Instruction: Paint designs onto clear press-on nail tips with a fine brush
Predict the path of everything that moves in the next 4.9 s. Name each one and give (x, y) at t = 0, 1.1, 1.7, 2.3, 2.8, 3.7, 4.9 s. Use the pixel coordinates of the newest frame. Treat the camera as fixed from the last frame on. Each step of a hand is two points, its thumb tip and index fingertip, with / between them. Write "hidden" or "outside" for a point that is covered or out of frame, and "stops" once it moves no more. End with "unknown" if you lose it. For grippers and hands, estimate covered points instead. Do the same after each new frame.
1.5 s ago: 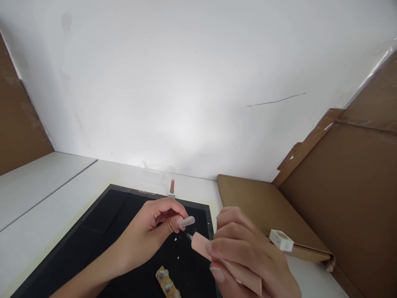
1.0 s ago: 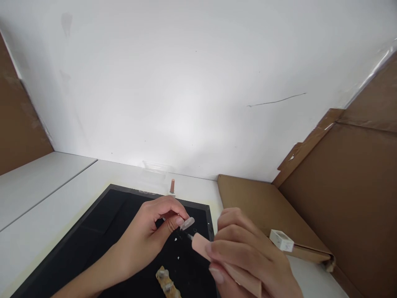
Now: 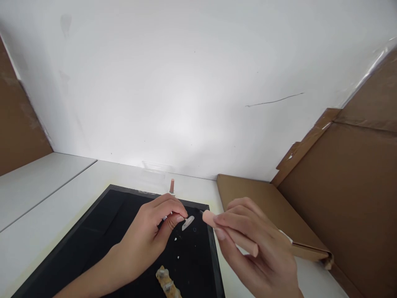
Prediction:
nail brush with pink handle: (226, 231) (222, 250) (229, 235) (227, 258) (223, 251) (225, 238) (229, 242)
right hand: (219, 226)/(211, 228) (218, 235)/(210, 243) (221, 227)/(215, 231) (222, 239)/(215, 247) (218, 236)/(211, 242) (221, 231)/(214, 236) (222, 232)/(214, 235)

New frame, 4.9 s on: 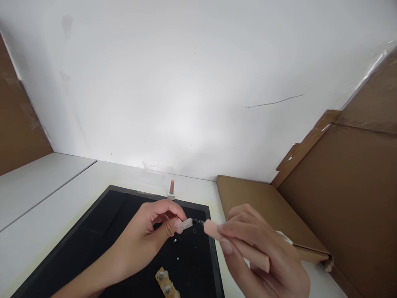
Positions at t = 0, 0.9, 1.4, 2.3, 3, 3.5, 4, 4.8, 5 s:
clear nail tip on a small metal stand: (185, 224) (184, 222) (185, 224) (186, 228) (188, 221) (190, 219) (189, 220) (183, 216) (183, 215)
nail brush with pink handle: (231, 243) (239, 243) (240, 257) (233, 238) (227, 242) (221, 237) (222, 237) (235, 235) (236, 227)
left hand: (182, 217)/(185, 226) (185, 217)/(187, 227) (184, 218)/(186, 225) (183, 219)/(187, 229) (184, 215)/(187, 224) (185, 214)/(188, 224) (185, 216)/(187, 225) (190, 212)/(186, 220) (189, 210)/(188, 217)
right hand: (224, 233)/(217, 236) (228, 234)/(224, 240) (229, 241)/(228, 247) (226, 232)/(221, 233) (219, 241)/(213, 235) (217, 232)/(209, 232) (216, 229)/(209, 230) (226, 228)/(222, 225) (232, 225)/(224, 218)

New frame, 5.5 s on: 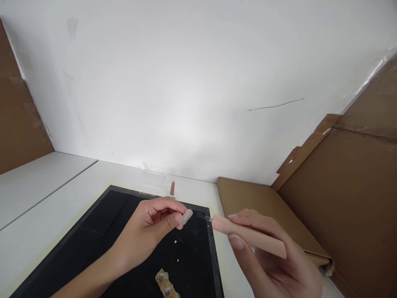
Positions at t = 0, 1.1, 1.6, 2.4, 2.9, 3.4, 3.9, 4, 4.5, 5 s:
clear nail tip on a small metal stand: (185, 218) (190, 220) (193, 219) (195, 222) (193, 219) (185, 212) stops
nail brush with pink handle: (243, 233) (239, 241) (237, 249) (234, 241) (240, 248) (232, 246) (228, 237) (225, 236) (221, 246) (232, 256)
left hand: (186, 212)/(191, 219) (186, 216)/(191, 220) (186, 215)/(193, 219) (185, 218)/(193, 222) (183, 214)/(192, 219) (183, 207)/(187, 213) (191, 210)/(195, 218) (192, 212)/(196, 219) (192, 211)/(199, 216) (193, 211)/(197, 219)
right hand: (228, 228)/(230, 218) (227, 236)/(229, 233) (221, 236)/(223, 241) (222, 233)/(220, 229) (225, 234)/(221, 234) (222, 238)/(219, 237) (217, 234)/(211, 220) (217, 235)/(209, 221) (211, 240)/(203, 226) (219, 244)/(212, 226)

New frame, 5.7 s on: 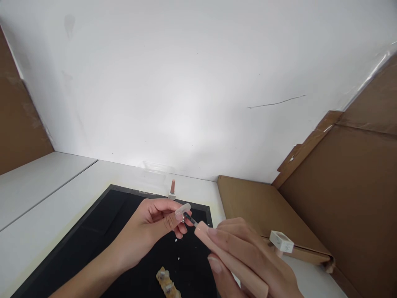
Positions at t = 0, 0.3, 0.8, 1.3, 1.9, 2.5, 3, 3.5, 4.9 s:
nail brush with pink handle: (226, 256) (225, 259) (226, 253) (227, 260) (227, 249) (222, 253) (218, 257) (221, 262) (217, 268)

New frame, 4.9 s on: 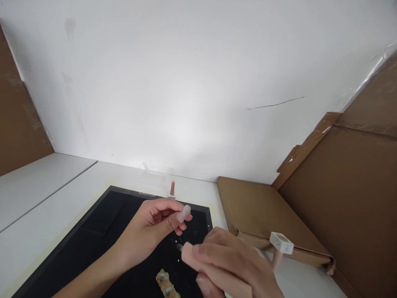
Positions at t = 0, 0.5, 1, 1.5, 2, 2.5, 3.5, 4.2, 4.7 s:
clear nail tip on a small metal stand: (184, 214) (186, 219) (188, 222) (189, 223) (190, 223) (188, 221) (188, 220) (186, 220) (189, 225)
nail brush with pink handle: (214, 272) (221, 261) (225, 261) (227, 256) (228, 252) (225, 252) (220, 253) (233, 253) (223, 237)
left hand: (191, 212)/(192, 220) (187, 213)/(190, 221) (183, 215)/(190, 222) (182, 216)/(191, 222) (182, 215)/(192, 220) (180, 213)/(191, 218) (181, 214)/(193, 221) (179, 212)/(190, 220) (180, 218)/(195, 224)
right hand: (206, 257)/(192, 247) (214, 247)/(200, 248) (217, 247)/(203, 244) (217, 244)/(204, 240) (217, 244)/(204, 236) (215, 240)/(201, 230) (211, 243)/(195, 232) (216, 239)/(210, 243) (214, 230)/(209, 231)

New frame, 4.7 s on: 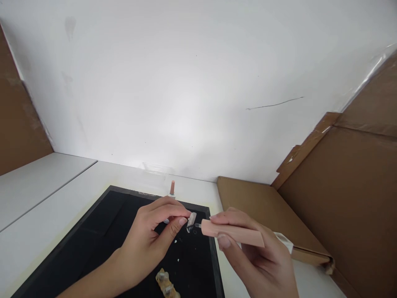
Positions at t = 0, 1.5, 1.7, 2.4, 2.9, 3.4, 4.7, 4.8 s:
clear nail tip on a small metal stand: (191, 222) (191, 223) (189, 218) (194, 224) (192, 219) (194, 220) (187, 212) (187, 212)
nail brush with pink handle: (226, 232) (236, 231) (234, 245) (227, 230) (227, 233) (219, 226) (219, 239) (218, 239)
left hand: (182, 215)/(197, 220) (181, 215)/(193, 221) (179, 211)/(192, 215) (182, 215)/(197, 221) (181, 210)/(194, 214) (182, 213)/(196, 218) (188, 211)/(190, 219) (188, 211)/(189, 219)
right hand: (217, 225)/(212, 226) (224, 228)/(219, 226) (220, 235)/(216, 242) (216, 222)/(211, 220) (216, 225)/(212, 232) (211, 220)/(208, 225) (209, 233)/(200, 220) (209, 235)/(199, 221)

